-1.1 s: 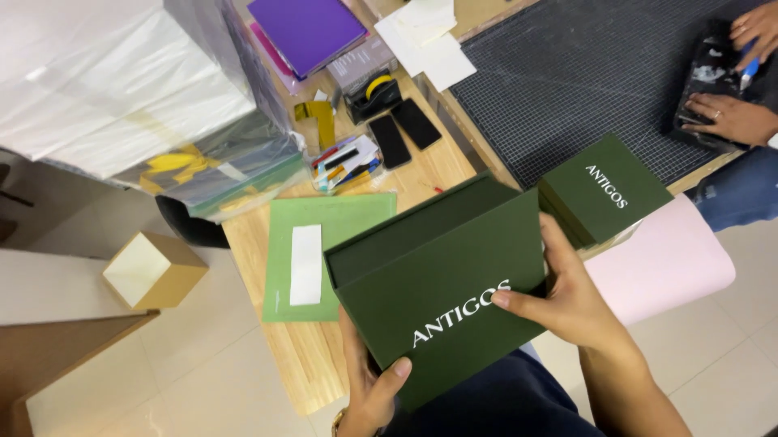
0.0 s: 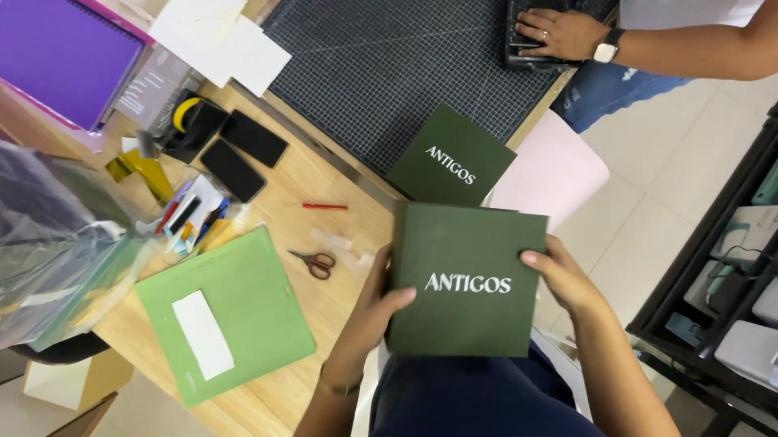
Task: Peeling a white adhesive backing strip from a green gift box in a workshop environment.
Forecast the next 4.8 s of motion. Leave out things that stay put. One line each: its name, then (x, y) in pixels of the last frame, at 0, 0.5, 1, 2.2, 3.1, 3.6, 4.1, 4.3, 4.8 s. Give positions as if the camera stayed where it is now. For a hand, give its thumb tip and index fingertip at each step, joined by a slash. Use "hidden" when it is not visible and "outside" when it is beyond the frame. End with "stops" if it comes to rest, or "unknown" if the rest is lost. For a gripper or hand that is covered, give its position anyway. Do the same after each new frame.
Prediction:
green ANTIGOS gift box: (467, 279) (517, 189) (463, 164) (456, 166) stops
translucent tape scrap: (333, 240) (333, 240) (333, 240) (333, 240) (333, 240) (396, 278) (377, 312) (402, 346) outside
left hand: (415, 286)/(401, 240) (475, 168)/(454, 146) (465, 196)/(444, 163) (445, 227)/(428, 194) (418, 271)/(383, 251) (407, 303)/(405, 287) (382, 320)/(383, 318) (392, 320)/(400, 313) outside
right hand: (515, 250)/(510, 231) (556, 183)/(555, 176) (501, 167)/(503, 170) (559, 166)/(535, 172) (533, 244)/(531, 244) (547, 251)/(544, 254) (496, 304)/(490, 306) (461, 326)/(448, 338) (464, 416)/(453, 415)

